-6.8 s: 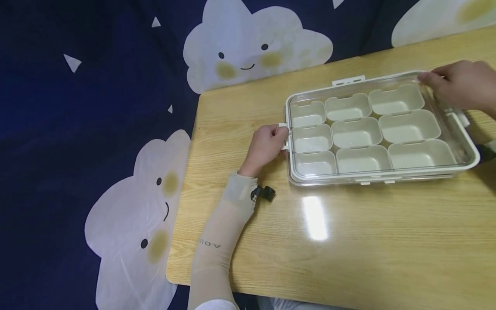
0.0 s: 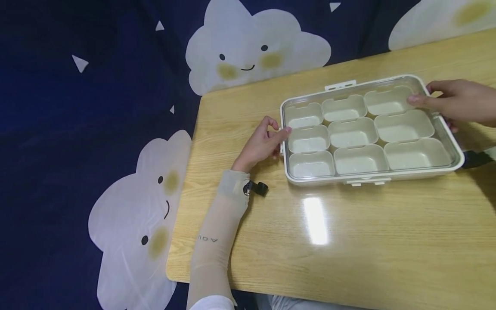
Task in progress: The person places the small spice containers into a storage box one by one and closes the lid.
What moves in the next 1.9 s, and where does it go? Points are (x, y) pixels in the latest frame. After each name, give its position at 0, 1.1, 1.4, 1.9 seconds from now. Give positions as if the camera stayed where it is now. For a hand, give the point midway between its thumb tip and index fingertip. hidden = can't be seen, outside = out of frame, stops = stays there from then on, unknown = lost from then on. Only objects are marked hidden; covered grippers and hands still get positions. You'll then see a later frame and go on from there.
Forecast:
left hand: (286, 130) (278, 106) (297, 101) (333, 87)
right hand: (418, 102) (430, 99) (413, 123) (366, 163)

